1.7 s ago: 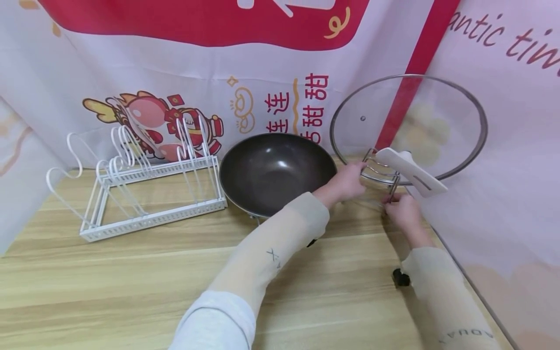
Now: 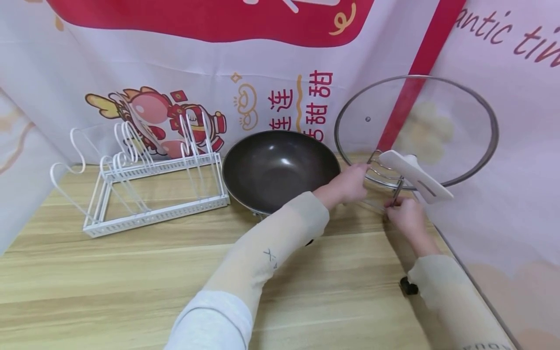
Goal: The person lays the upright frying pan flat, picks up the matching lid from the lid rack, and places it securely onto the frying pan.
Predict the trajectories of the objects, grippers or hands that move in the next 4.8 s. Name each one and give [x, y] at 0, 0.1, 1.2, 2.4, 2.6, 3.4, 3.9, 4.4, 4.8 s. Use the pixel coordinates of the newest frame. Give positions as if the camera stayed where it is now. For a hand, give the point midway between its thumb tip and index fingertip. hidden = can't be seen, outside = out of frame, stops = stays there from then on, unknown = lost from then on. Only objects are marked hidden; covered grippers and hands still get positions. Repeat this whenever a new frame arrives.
right hand: [382, 208] [382, 208] [383, 213] [384, 213] [384, 213] [398, 211] [410, 197] [420, 180] [412, 175]

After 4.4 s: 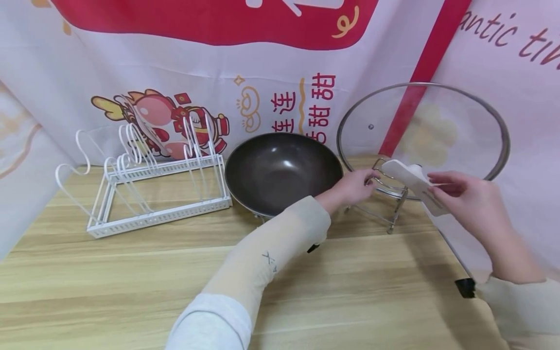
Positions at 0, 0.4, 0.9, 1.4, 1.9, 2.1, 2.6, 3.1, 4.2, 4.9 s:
glass pan lid with white handle: [423, 142] [423, 142] [423, 141] [424, 142] [423, 141] [423, 141] [424, 142] [423, 138] [430, 125] [436, 114]
right hand: [423, 183] [416, 179] [405, 175] [402, 176] [402, 176] [401, 176] [401, 176] [403, 174] [407, 162] [411, 155]

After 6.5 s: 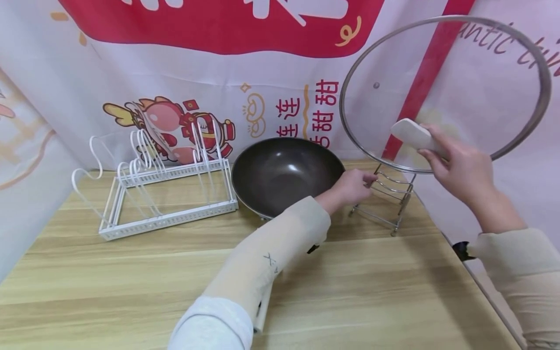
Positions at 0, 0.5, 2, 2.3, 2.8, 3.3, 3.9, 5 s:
glass pan lid with white handle: [444, 95] [441, 86] [410, 84] [403, 85] [392, 89] [382, 94] [369, 96] [340, 105]
left hand: [371, 184] [361, 172] [303, 140] [300, 138] [297, 136] [292, 137] [283, 138] [262, 148]
right hand: [416, 141] [413, 135] [389, 130] [386, 128] [379, 129] [371, 131] [363, 130] [342, 127]

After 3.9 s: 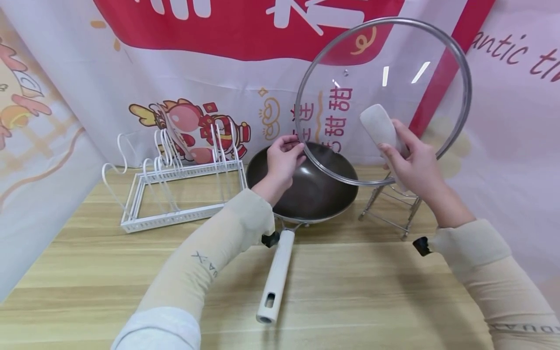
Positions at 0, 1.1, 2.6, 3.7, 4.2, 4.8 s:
glass pan lid with white handle: [383, 102] [355, 110] [329, 125] [319, 133] [314, 139] [308, 150]
left hand: [298, 140] [278, 149] [263, 164] [258, 171] [255, 174] [252, 180]
right hand: [376, 134] [357, 131] [334, 136] [326, 138] [323, 140] [318, 144]

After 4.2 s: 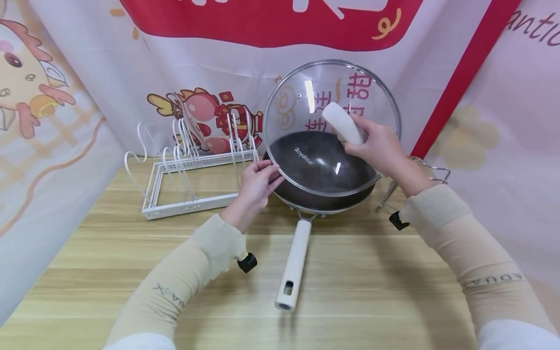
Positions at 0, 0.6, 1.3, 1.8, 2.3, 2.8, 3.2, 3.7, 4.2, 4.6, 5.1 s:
glass pan lid with white handle: [333, 128] [325, 139] [321, 148] [320, 155] [320, 159] [321, 164] [320, 166] stops
left hand: [271, 164] [268, 170] [267, 171] [265, 173] [266, 175] stops
right hand: [341, 130] [336, 133] [331, 137] [328, 143] [326, 146] [325, 151] stops

